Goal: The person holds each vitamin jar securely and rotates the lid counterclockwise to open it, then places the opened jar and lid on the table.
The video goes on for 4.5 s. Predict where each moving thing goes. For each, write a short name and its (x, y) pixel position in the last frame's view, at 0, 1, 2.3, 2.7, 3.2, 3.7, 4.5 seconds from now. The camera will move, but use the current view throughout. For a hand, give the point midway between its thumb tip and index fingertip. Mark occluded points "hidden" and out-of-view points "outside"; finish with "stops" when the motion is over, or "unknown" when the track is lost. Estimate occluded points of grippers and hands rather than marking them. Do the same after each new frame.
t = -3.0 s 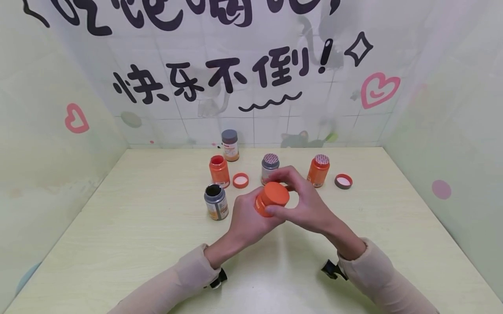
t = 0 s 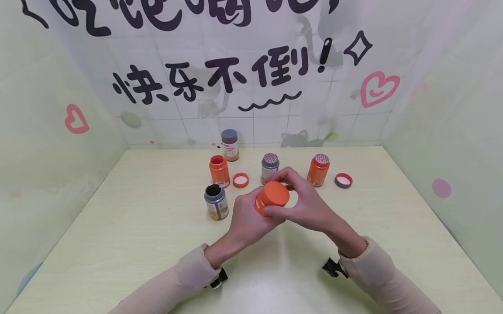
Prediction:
orange jar lid: (276, 194) (275, 192) (283, 180) (300, 164) (302, 170) (300, 188) (297, 196)
left hand: (275, 201) (273, 201) (278, 197) (272, 196) (272, 199) (269, 200) (239, 161)
right hand: (259, 196) (261, 194) (273, 179) (289, 164) (293, 171) (290, 189) (287, 198)

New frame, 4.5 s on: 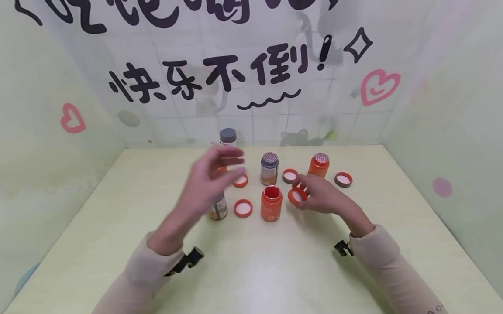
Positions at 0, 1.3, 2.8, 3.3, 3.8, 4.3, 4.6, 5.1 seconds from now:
orange jar lid: (297, 196) (296, 206) (297, 208) (297, 208) (297, 208) (297, 208) (297, 208) hidden
gray vitamin jar with white label: (229, 144) (230, 149) (203, 148) (185, 161) (183, 185) (211, 205) (252, 213) (283, 209)
gray jar lid: (228, 134) (228, 135) (201, 131) (185, 142) (183, 164) (214, 184) (258, 203) (291, 199)
left hand: (237, 161) (221, 136) (197, 133) (186, 145) (189, 170) (220, 193) (263, 210) (291, 203)
right hand: (287, 198) (285, 206) (286, 198) (287, 190) (289, 186) (285, 181) (283, 174) (269, 186)

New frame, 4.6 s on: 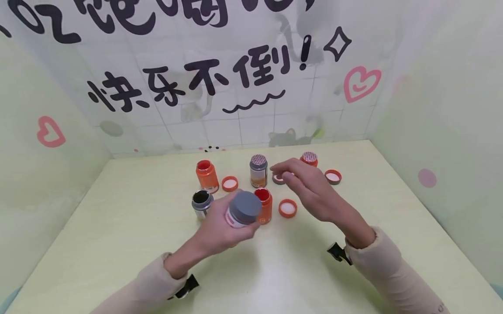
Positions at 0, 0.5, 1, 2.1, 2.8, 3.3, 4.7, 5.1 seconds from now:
gray vitamin jar with white label: (238, 217) (270, 210) (268, 207) (267, 210) (267, 212) (266, 210) (262, 207) (262, 207)
gray jar lid: (246, 207) (279, 200) (277, 194) (281, 199) (282, 202) (280, 201) (273, 196) (271, 195)
left hand: (251, 213) (280, 204) (275, 203) (279, 206) (280, 208) (280, 206) (275, 198) (274, 198)
right hand: (269, 176) (256, 189) (259, 194) (253, 198) (255, 202) (253, 202) (256, 198) (258, 200)

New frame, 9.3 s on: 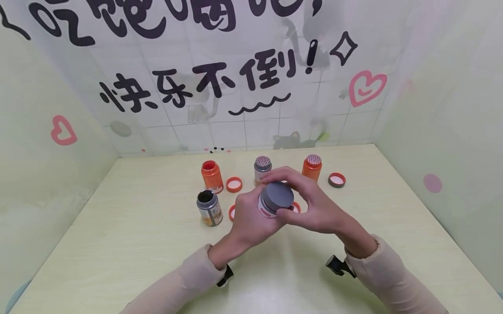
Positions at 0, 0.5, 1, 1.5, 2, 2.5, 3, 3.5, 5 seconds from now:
gray vitamin jar with white label: (268, 208) (268, 208) (269, 208) (269, 208) (268, 207) (274, 206) (292, 213) (330, 205) (323, 203)
gray jar lid: (278, 196) (279, 196) (280, 195) (281, 195) (279, 195) (287, 181) (320, 163) (357, 158) (346, 203)
left hand: (278, 199) (278, 198) (279, 202) (280, 202) (280, 200) (284, 202) (297, 204) (328, 198) (317, 186)
right hand: (262, 197) (263, 196) (266, 196) (265, 196) (266, 197) (276, 182) (308, 163) (350, 159) (333, 202)

